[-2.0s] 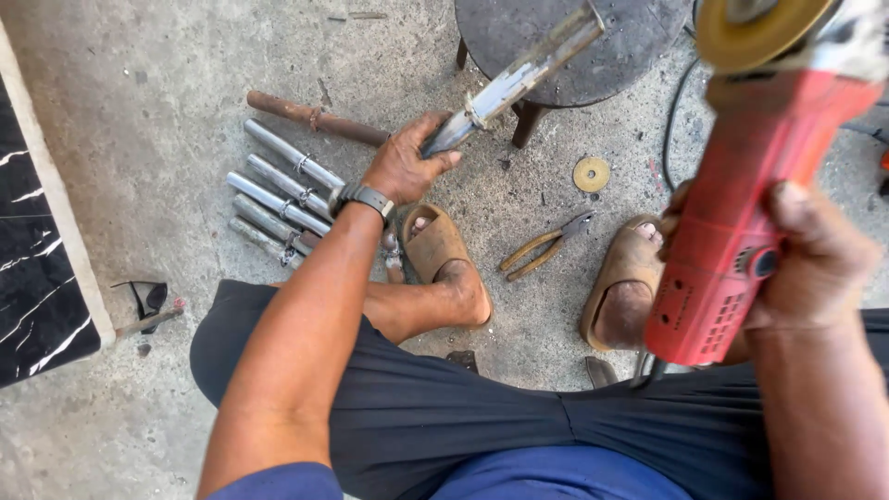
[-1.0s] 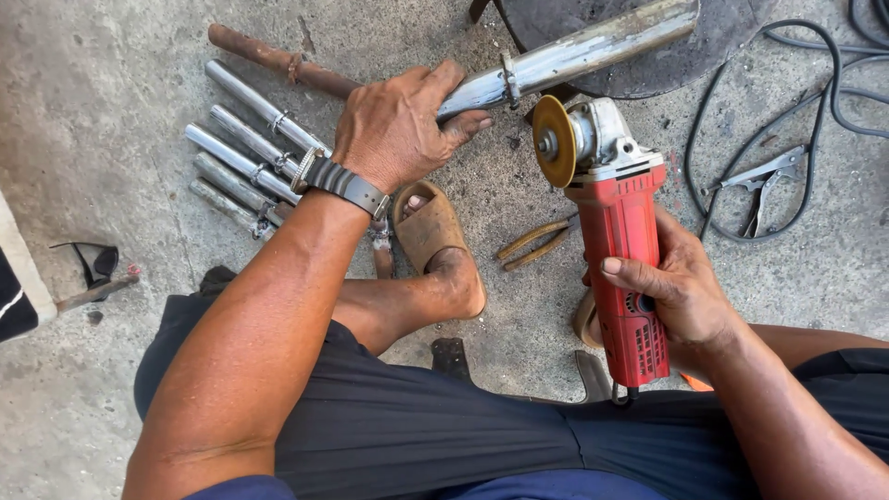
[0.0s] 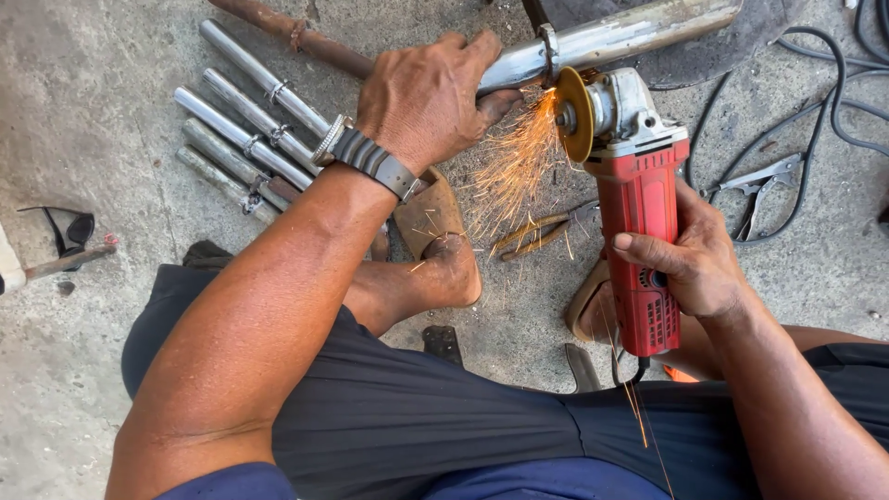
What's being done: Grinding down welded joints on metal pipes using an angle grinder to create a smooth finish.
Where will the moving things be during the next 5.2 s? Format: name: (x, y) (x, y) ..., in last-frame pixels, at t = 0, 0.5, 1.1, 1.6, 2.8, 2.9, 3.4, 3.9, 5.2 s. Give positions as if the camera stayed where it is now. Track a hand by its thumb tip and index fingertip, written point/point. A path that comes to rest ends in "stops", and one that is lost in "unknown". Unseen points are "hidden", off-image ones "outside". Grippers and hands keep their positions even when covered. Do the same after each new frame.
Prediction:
red angle grinder: (636, 206) (633, 214) (639, 209) (642, 206) (654, 213) (655, 213) (645, 213) (653, 206) (657, 208)
left hand: (515, 94)/(492, 41) (514, 91)/(491, 47) (518, 91)/(495, 49) (520, 91)/(494, 47) (513, 96)/(496, 59) (511, 98)/(498, 52) (506, 98)/(499, 47) (512, 93)/(506, 43) (510, 92)/(501, 37)
right hand: (620, 243)/(630, 205) (619, 246)/(630, 214) (625, 241)/(637, 211) (625, 240)/(636, 200) (636, 246)/(647, 211) (637, 246)/(648, 211) (625, 247)/(638, 213) (637, 243)/(650, 212) (630, 239)/(649, 193)

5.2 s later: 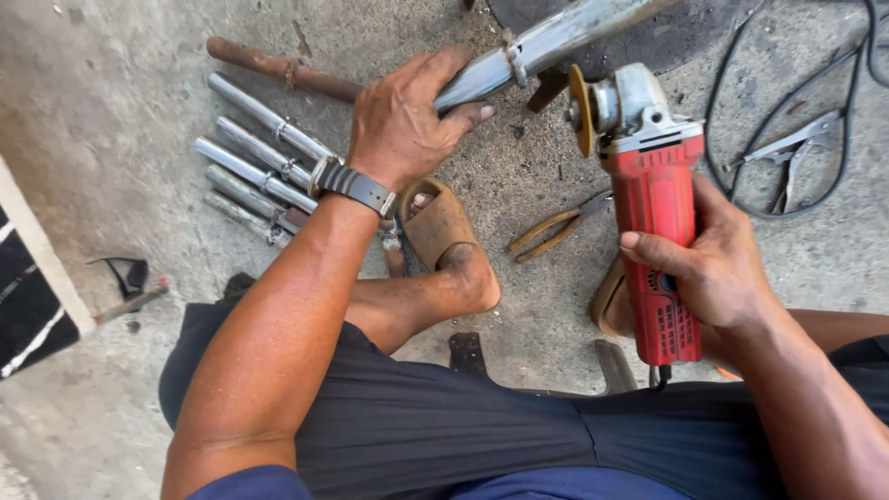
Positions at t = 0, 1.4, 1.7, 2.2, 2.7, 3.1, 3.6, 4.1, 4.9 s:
steel pipe with welded collar: (547, 42) (533, 81) (309, 93) (299, 366) (278, 386) (335, 384) (374, 384) (364, 379) (368, 359)
red angle grinder: (653, 206) (629, 209) (673, 196) (581, 287) (548, 341) (528, 362) (529, 361) (536, 334) (534, 343)
left hand: (486, 109)/(468, 57) (485, 122)/(460, 84) (418, 137)/(392, 131) (315, 308)/(259, 314) (314, 313)/(264, 325) (317, 316)/(294, 333) (345, 327)/(317, 312) (343, 330)/(310, 319) (349, 323)/(328, 308)
right hand: (627, 241)/(645, 190) (615, 277)/(683, 168) (634, 287)/(676, 215) (615, 318)/(616, 204) (559, 361)/(579, 280) (543, 372)/(552, 296) (549, 380)/(546, 297) (549, 405)/(552, 293) (565, 359)/(556, 277)

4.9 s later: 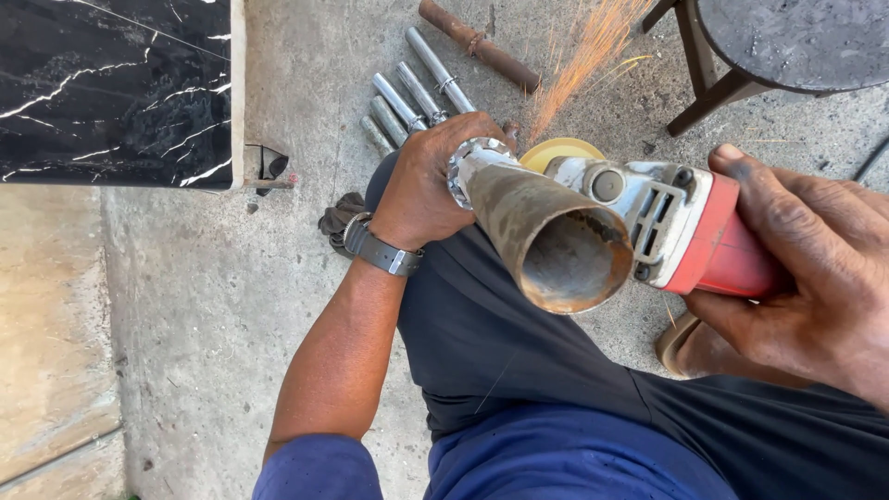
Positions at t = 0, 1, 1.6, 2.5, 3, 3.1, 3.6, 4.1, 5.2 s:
steel pipe with welded collar: (520, 211) (512, 207) (517, 207) (516, 193) (526, 205) (529, 203) (534, 204) (506, 216) (527, 217)
red angle grinder: (674, 229) (712, 191) (684, 203) (659, 263) (668, 257) (667, 267) (672, 264) (698, 222) (675, 266)
right hand: (691, 258)/(728, 159) (710, 246)/(689, 188) (689, 252)/(756, 158) (672, 284)/(691, 187) (685, 279)/(704, 188) (681, 288)/(704, 191) (676, 293)/(700, 192) (654, 316)/(711, 245) (689, 280)/(703, 192)

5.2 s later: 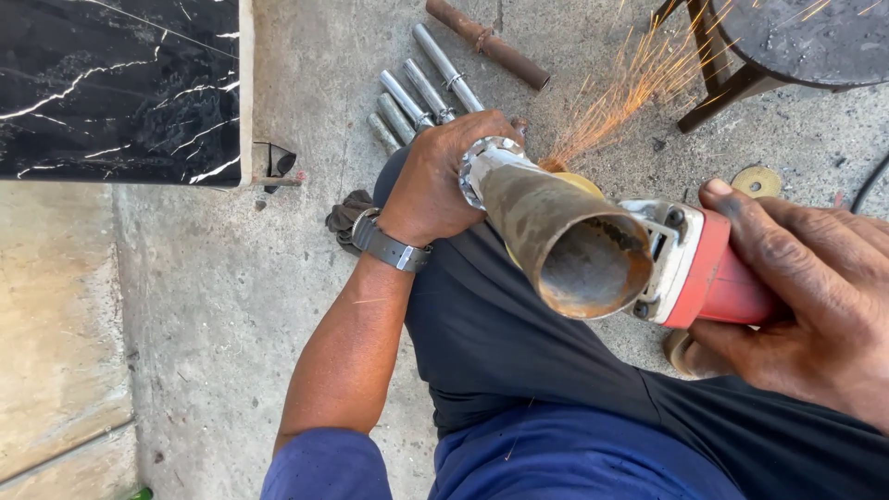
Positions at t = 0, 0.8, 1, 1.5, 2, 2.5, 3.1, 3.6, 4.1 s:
steel pipe with welded collar: (535, 215) (543, 214) (541, 213) (516, 246) (530, 290) (526, 282) (411, 38) (428, 125) (451, 180)
red angle grinder: (686, 265) (694, 264) (693, 261) (720, 228) (700, 249) (730, 198) (816, 172) (827, 205) (687, 280)
left hand: (525, 181)/(521, 153) (531, 180)/(522, 145) (527, 183)/(521, 143) (530, 193)/(511, 171) (536, 201)/(525, 188) (528, 210)/(520, 181) (534, 152)/(504, 111) (538, 156)/(511, 68) (525, 184)/(515, 155)
right hand: (700, 280)/(716, 189) (664, 298)/(730, 196) (682, 294)/(728, 187) (664, 338)/(679, 251) (693, 278)/(766, 184) (665, 309)/(756, 168) (756, 235)/(852, 129) (771, 267)/(837, 181) (678, 334)/(751, 206)

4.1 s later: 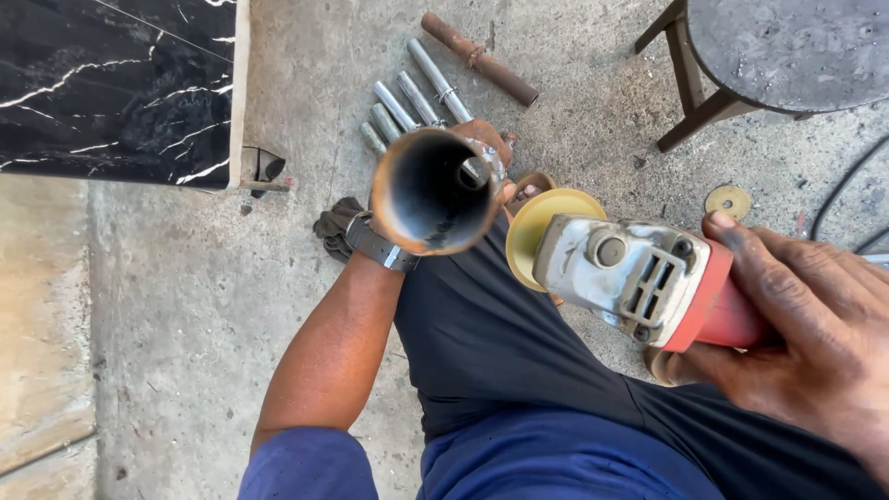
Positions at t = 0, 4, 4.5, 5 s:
steel pipe with welded collar: (444, 186) (576, 223) (427, 132) (508, 194)
red angle grinder: (664, 285) (734, 271) (756, 241) (703, 264)
left hand: (515, 192)/(506, 165) (543, 221)/(536, 198) (519, 199)/(504, 165) (515, 241)/(533, 151)
right hand: (655, 336)/(720, 217) (706, 293)/(741, 191) (796, 273)/(764, 230) (654, 320)/(669, 276)

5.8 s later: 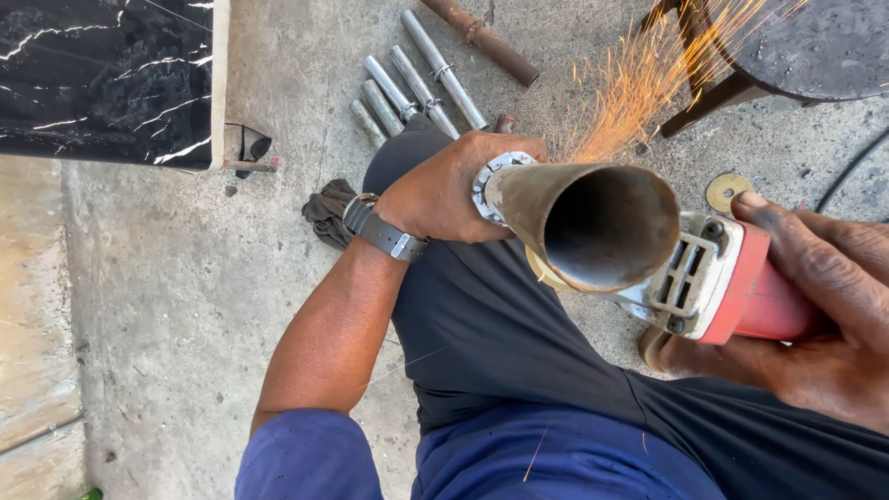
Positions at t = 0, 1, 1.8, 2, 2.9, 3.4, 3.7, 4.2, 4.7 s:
steel pipe with welded collar: (553, 208) (566, 214) (581, 217) (584, 217) (615, 179) (596, 151) (610, 164) (612, 173) (569, 44)
red angle grinder: (706, 278) (731, 271) (745, 276) (747, 279) (820, 228) (748, 254) (744, 254) (741, 256) (865, 189)
left hand: (541, 230)/(542, 196) (537, 231)/(543, 199) (544, 236)/(553, 198) (545, 236)/(551, 201) (547, 235)/(561, 182) (554, 220)/(576, 182) (556, 234)/(579, 189) (551, 234)/(558, 202) (577, 127)/(581, 108)
right hand: (654, 352)/(666, 305) (663, 316)/(685, 268) (698, 323)/(656, 310) (658, 343)/(663, 306) (823, 225)/(757, 220) (830, 168)/(759, 167) (824, 166)/(752, 157) (797, 191)/(777, 179) (794, 237)/(857, 162)

